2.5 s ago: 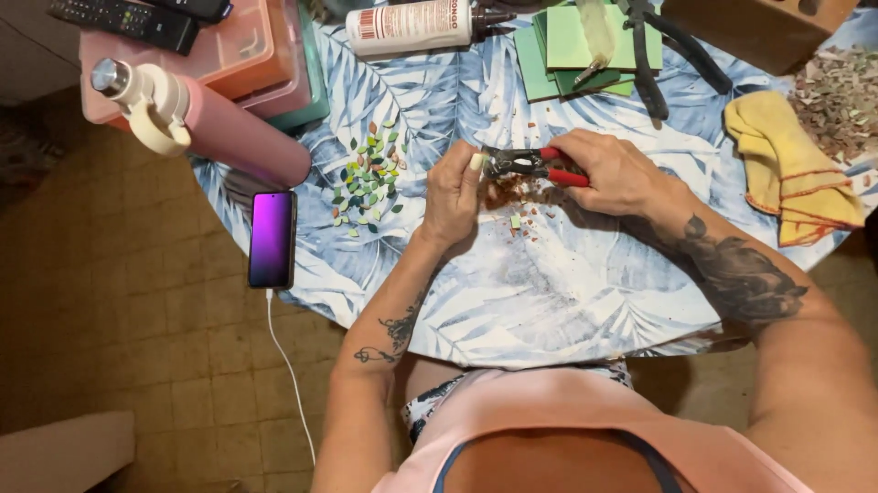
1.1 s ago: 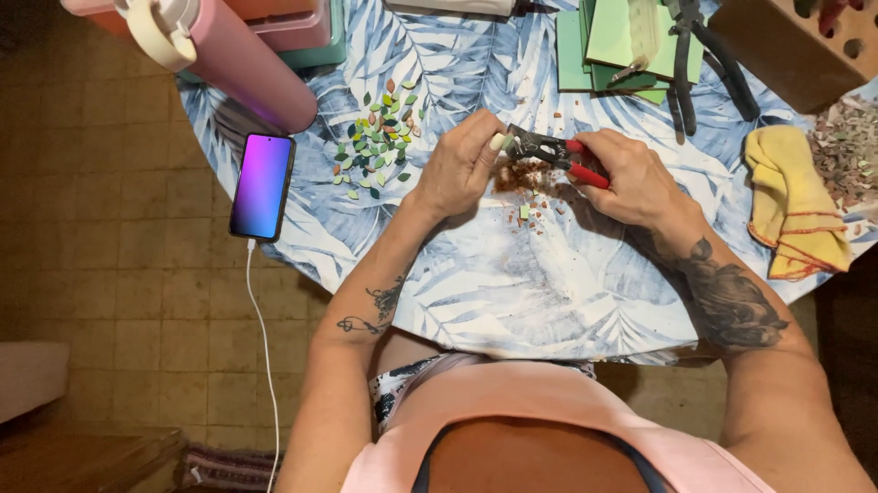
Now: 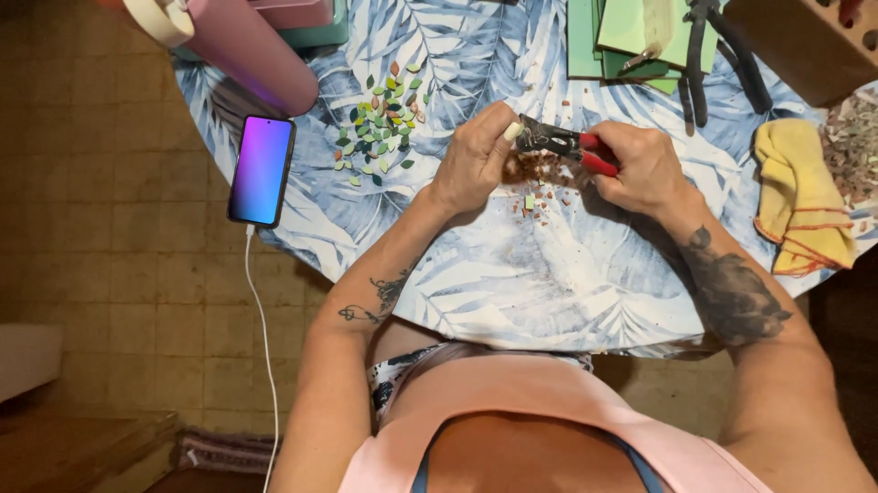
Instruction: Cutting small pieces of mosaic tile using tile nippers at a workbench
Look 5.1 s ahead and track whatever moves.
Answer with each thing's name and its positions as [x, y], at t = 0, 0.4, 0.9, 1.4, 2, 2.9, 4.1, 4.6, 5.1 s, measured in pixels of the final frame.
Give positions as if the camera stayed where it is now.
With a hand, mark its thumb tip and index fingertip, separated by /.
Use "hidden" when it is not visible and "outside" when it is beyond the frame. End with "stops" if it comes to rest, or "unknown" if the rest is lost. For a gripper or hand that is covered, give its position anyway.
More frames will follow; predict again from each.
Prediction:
red-handled tile nippers: [567, 144] [565, 145] [569, 143] [569, 141] [571, 143] [591, 117] [648, 97] [645, 109] [637, 81]
left hand: [509, 128]/[515, 143] [506, 129]/[508, 145] [512, 131]/[514, 143] [514, 129]/[512, 143] [512, 127]/[511, 146] [513, 148]/[525, 137] [337, 173]/[325, 171] [534, 221]/[522, 190] [513, 127]/[526, 128]
right hand: [589, 170]/[588, 145] [586, 179]/[581, 132] [595, 178]/[586, 134] [593, 179]/[586, 130] [594, 171]/[588, 145] [606, 154]/[606, 121] [624, 127]/[629, 116] [619, 122]/[626, 113] [613, 104]/[608, 100]

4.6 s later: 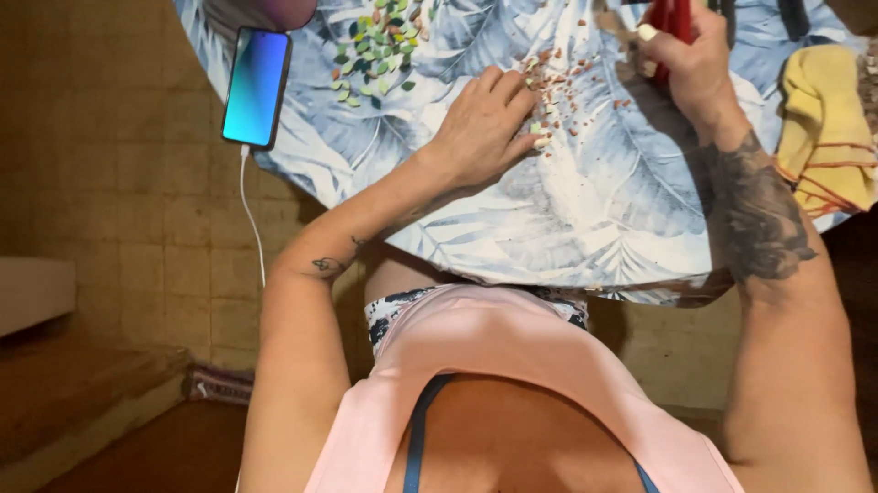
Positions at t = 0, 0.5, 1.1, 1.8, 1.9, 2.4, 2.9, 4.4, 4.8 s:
red-handled tile nippers: [669, 19] outside [585, 25] [574, 39] [573, 38] [573, 36] [573, 37] [571, 43] [573, 46]
small light green tile chip: [536, 127] hidden hidden [517, 14] [517, 13] [518, 10] [519, 18] [515, 23] [517, 27]
left hand: [540, 141]/[529, 105] [523, 28]/[537, 26] outside outside outside outside outside/[511, 20] [507, 3]/[502, 28] [507, 7]/[505, 32]
right hand: [640, 35]/[648, 25] [635, 7]/[630, 3] [601, 58]/[601, 23] [583, 68]/[585, 31] [584, 68]/[585, 31] [583, 69]/[585, 26] [590, 69]/[589, 32] [590, 77]/[586, 30] [592, 79]/[586, 38]

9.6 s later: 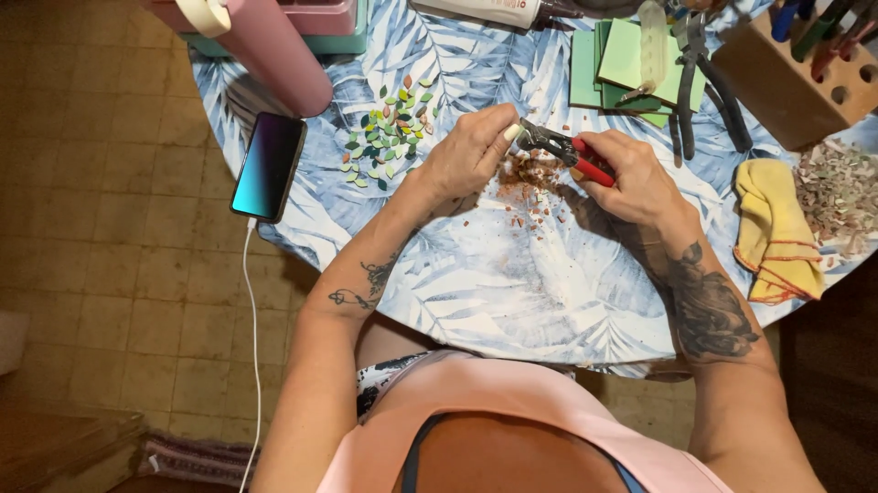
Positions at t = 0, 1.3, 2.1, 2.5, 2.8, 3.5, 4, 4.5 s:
red-handled tile nippers: [567, 149] [567, 149] [567, 148] [590, 128] [569, 147] [562, 159] stops
left hand: [513, 127]/[511, 142] [514, 128]/[518, 140] [513, 127]/[516, 141] [520, 148]/[517, 163] [511, 128]/[503, 145] [511, 129]/[505, 140] [511, 129]/[502, 143] [517, 130]/[510, 143]
right hand: [583, 184]/[577, 140] [587, 179]/[580, 142] [584, 180]/[579, 140] [603, 169]/[595, 138] [585, 179]/[579, 144] [570, 185]/[570, 151] [576, 185]/[569, 154] [579, 182]/[575, 149]

